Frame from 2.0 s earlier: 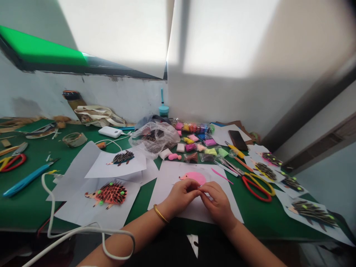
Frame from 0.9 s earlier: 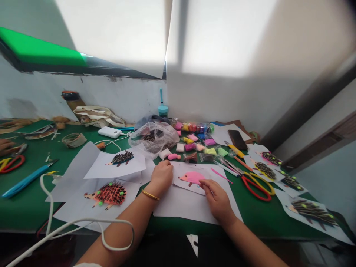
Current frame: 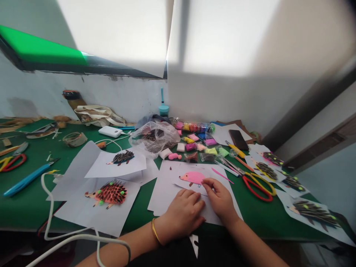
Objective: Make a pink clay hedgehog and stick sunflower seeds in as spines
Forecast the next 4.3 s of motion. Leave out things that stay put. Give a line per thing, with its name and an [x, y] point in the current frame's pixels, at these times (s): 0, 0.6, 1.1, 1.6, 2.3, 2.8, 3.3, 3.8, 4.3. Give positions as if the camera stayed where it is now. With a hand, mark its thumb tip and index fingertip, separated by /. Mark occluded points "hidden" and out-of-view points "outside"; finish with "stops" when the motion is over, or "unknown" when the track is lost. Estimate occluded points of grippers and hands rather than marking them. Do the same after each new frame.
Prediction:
brown clay leg piece: [202, 183] [203, 194] [207, 189] [204, 186] [203, 188] [202, 188] [202, 188] hidden hidden
right hand: [205, 184]/[203, 181] [208, 199]/[203, 196] [211, 191]/[207, 190] [206, 187]/[203, 189] [210, 193]/[202, 188] [211, 191]/[203, 184] [209, 193]/[201, 187] stops

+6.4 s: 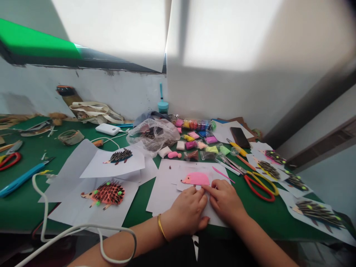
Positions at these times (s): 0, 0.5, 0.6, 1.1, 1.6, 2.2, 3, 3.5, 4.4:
pink plastic sculpting tool: [223, 174] [223, 174] [223, 174] [223, 174] [223, 174] [220, 171] [210, 173] [217, 180] [214, 184]
left hand: [209, 220]/[207, 198] [209, 221]/[206, 198] [209, 221]/[206, 198] [209, 221]/[207, 198] [209, 221]/[205, 200] [209, 226]/[211, 204] [185, 191]/[181, 184] [212, 227]/[210, 201] [212, 225]/[209, 198]
right hand: [211, 194]/[202, 186] [212, 193]/[203, 187] [211, 192]/[203, 186] [213, 192]/[203, 185] [215, 195]/[207, 180] [227, 174]/[224, 175] [212, 174]/[213, 177] [218, 181]/[210, 176] [208, 182]/[206, 185]

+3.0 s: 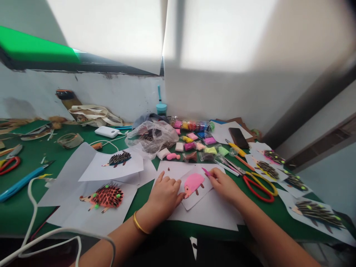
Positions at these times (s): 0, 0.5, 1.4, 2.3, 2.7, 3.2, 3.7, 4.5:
pink plastic sculpting tool: [209, 175] [216, 181] [213, 186] [213, 189] [213, 189] [213, 190] [214, 195] [213, 194]
left hand: [184, 193]/[180, 186] [211, 230]/[209, 203] [211, 227]/[208, 200] stops
right hand: [211, 176]/[212, 179] [216, 183]/[209, 177] [207, 184]/[205, 187] [207, 186]/[205, 190] [207, 186]/[205, 189] [207, 187]/[206, 190] [207, 191]/[205, 193] [206, 191]/[203, 192]

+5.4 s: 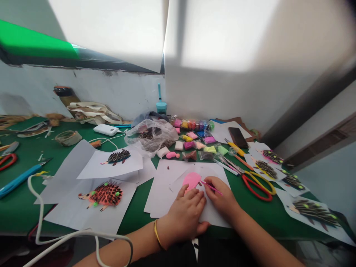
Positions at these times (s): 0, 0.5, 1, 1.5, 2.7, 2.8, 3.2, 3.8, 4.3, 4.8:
pink plastic sculpting tool: [211, 188] [213, 187] [214, 188] [214, 188] [216, 175] stops
left hand: [210, 225]/[207, 199] [210, 220]/[204, 193] [212, 215]/[203, 185] [213, 211]/[204, 182] [186, 201]/[190, 169] [185, 203]/[190, 171] [180, 197]/[186, 170] [181, 194]/[185, 172] [181, 194]/[184, 172] [181, 194]/[185, 175]
right hand: [206, 184]/[204, 184] [207, 185]/[205, 184] [208, 184]/[205, 184] [208, 184]/[205, 183] [209, 193]/[199, 188] [209, 193]/[199, 188] [209, 191]/[201, 186] [206, 192]/[199, 184] stops

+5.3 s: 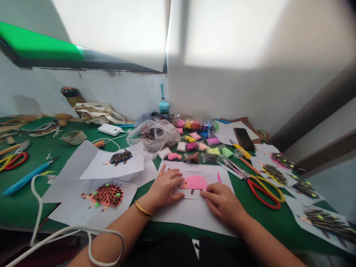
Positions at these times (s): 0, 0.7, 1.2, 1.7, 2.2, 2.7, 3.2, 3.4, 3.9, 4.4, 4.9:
small lump of brown clay: [169, 169] [169, 169] [168, 168] [173, 165] [177, 162] [181, 158] hidden hidden hidden hidden hidden
packet of black clay: [209, 159] [209, 159] [209, 159] [207, 159] [206, 166] [211, 167] [204, 166] [202, 165] [195, 163] [195, 165] [212, 158]
left hand: [182, 195]/[185, 182] [192, 207]/[195, 194] [166, 171]/[170, 167] [168, 170]/[170, 170] [183, 174]/[184, 172] [181, 163]/[182, 160] [185, 158]/[187, 157] [189, 156]/[189, 157] [194, 162]/[193, 162] [195, 160]/[192, 165] [188, 154]/[186, 155]
right hand: [207, 197]/[200, 193] [208, 198]/[200, 193] [210, 194]/[204, 186] [211, 165]/[208, 159] [206, 170]/[204, 160] [210, 171]/[208, 163] [207, 161]/[200, 151] [199, 159]/[194, 151] [197, 167]/[193, 166] [196, 168]/[195, 171] [213, 160]/[212, 155]

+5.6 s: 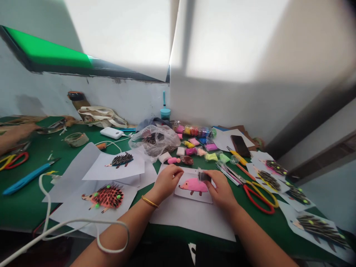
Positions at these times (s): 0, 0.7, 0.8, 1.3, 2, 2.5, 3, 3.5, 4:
packet of black clay: [204, 177] [205, 177] [202, 179] [206, 176] [203, 179] [201, 181] [200, 181] [200, 183] [206, 163]
left hand: [182, 173]/[184, 175] [185, 191]/[185, 181] [187, 186]/[187, 180] [178, 183]/[187, 182] [190, 183]/[193, 179] [193, 182]/[196, 177] [195, 181]/[197, 178] [192, 180]/[193, 181] [185, 174]/[185, 180]
right hand: [206, 180]/[203, 173] [207, 182]/[203, 175] [204, 184]/[200, 177] [207, 180]/[204, 174] [204, 183]/[201, 177] [202, 184]/[198, 179] [203, 184]/[198, 180] [200, 185]/[197, 183] [212, 165]/[206, 159]

